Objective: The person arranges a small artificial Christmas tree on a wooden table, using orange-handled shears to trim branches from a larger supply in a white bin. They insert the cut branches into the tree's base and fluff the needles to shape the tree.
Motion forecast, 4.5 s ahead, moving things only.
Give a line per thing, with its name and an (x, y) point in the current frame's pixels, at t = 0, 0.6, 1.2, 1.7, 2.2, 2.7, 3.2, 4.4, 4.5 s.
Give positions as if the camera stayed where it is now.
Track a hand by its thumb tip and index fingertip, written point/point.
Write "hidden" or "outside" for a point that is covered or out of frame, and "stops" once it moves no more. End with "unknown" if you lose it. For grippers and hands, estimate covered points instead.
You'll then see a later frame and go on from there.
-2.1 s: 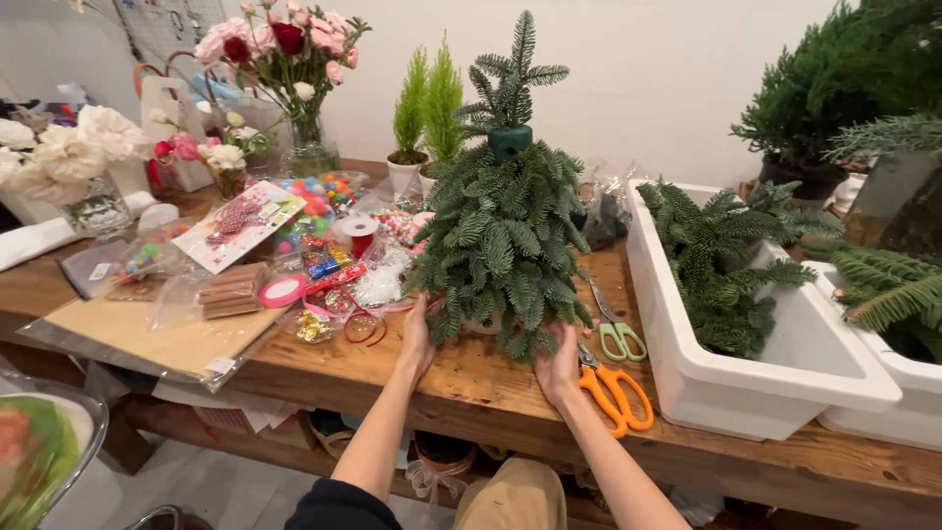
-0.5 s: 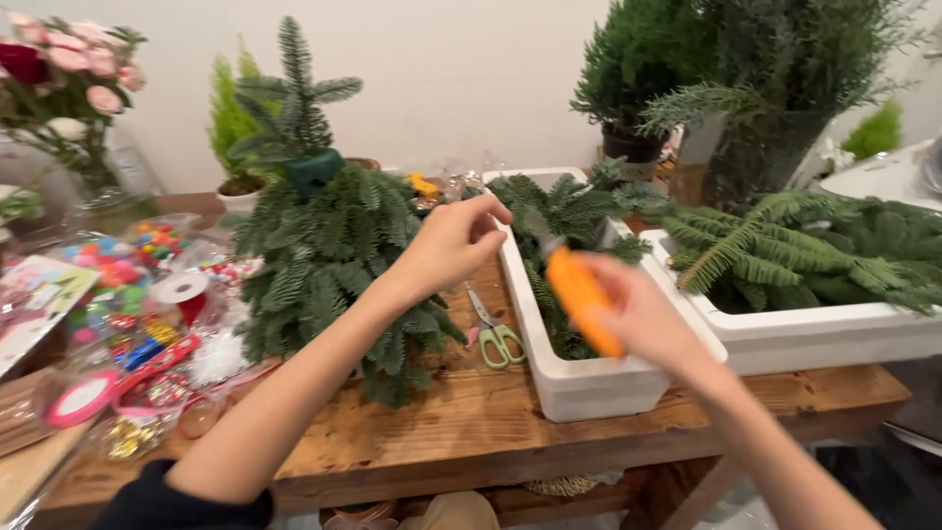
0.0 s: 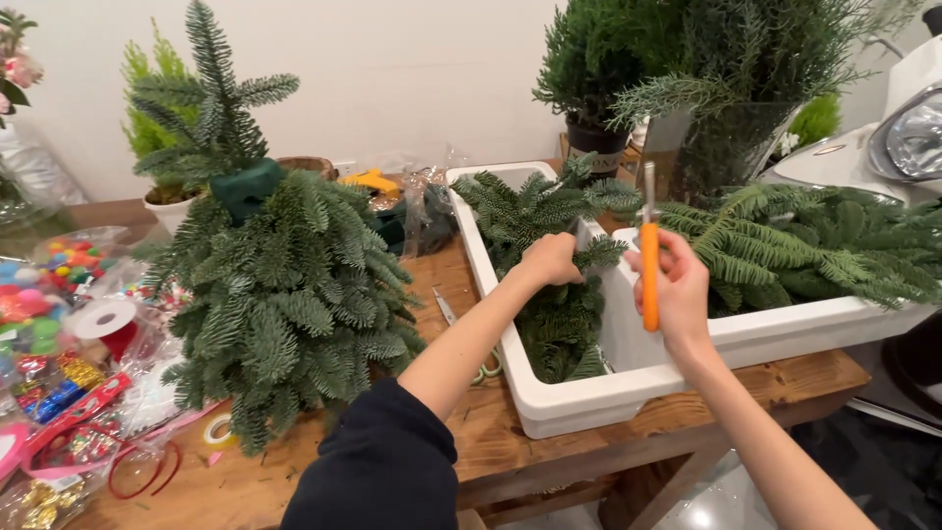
orange-handled shears: (649, 262) (609, 289) (600, 288) (591, 293) (624, 294) (615, 308) stops
small fir sprigs: hidden hidden hidden hidden (534, 239) (516, 237) stops
left hand: (582, 281)/(576, 258) (558, 232)/(547, 227) (562, 233)/(549, 230) (553, 232)/(540, 230) (526, 227)/(514, 232) (531, 250)/(512, 247) (535, 252)/(517, 250) (528, 239)/(520, 252) (527, 235)/(520, 249)
right hand: (627, 254)/(643, 233) (597, 299)/(619, 266) (582, 304)/(600, 258) (578, 307)/(606, 282) (583, 317)/(614, 285) (570, 335)/(604, 297) (575, 340)/(611, 305) (569, 337)/(603, 302) (569, 338)/(603, 304)

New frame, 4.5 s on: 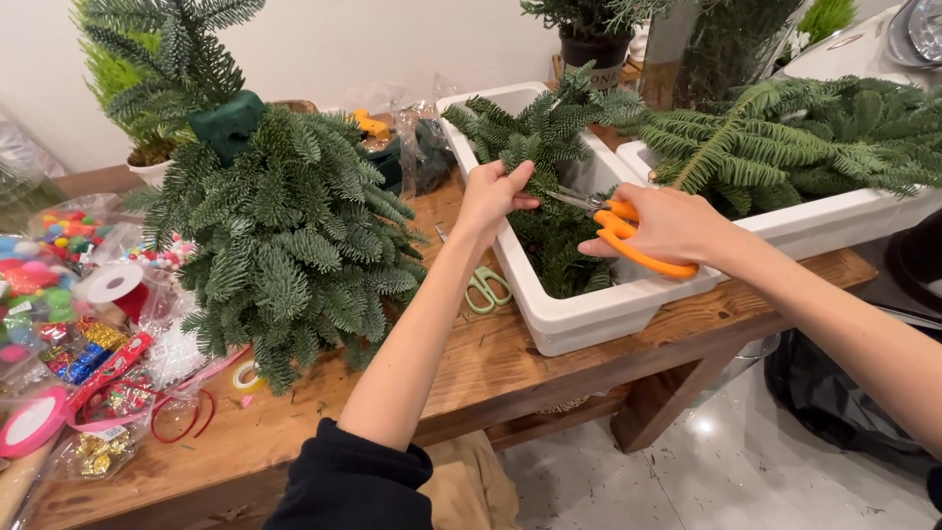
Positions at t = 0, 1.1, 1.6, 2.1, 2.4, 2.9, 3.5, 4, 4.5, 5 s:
orange-handled shears: (627, 230) (645, 222) (653, 211) (648, 215) (644, 223) (639, 218) (630, 217) (632, 216) (643, 217) (637, 211)
small fir sprigs: (520, 153) (519, 144) (530, 132) (533, 144) stops
left hand: (530, 154)/(524, 172) (528, 154)/(525, 160) (538, 152)/(546, 147) (540, 162)/(549, 157) (534, 161)/(541, 158) (535, 158)/(545, 156) (528, 157)/(539, 152) (537, 160)/(547, 158) (535, 156)/(544, 153) (539, 156)/(548, 150)
right hand: (581, 254)/(613, 219) (599, 234)/(635, 231) (607, 210)/(638, 221) (602, 226)/(637, 231) (602, 250)/(640, 235) (588, 238)/(636, 214) (579, 234)/(629, 217) (579, 233)/(627, 213) (589, 224)/(637, 227) (582, 219)/(632, 226)

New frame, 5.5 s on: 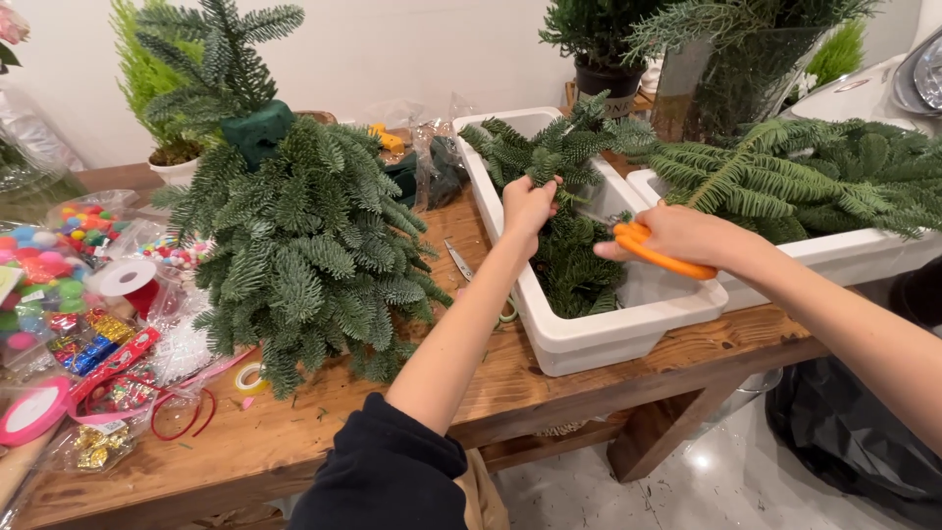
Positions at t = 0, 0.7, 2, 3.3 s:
orange-handled shears: (645, 244) (494, 345) (459, 386) (459, 386)
small fir sprigs: (543, 168) (289, 155) (218, 185) hidden
left hand: (552, 182)/(557, 178) (338, 153)/(315, 133) (224, 165)/(213, 198) (255, 188)/(240, 186)
right hand: (596, 261)/(640, 261) (441, 394)/(465, 342) (229, 167)/(245, 202) (228, 94)/(260, 95)

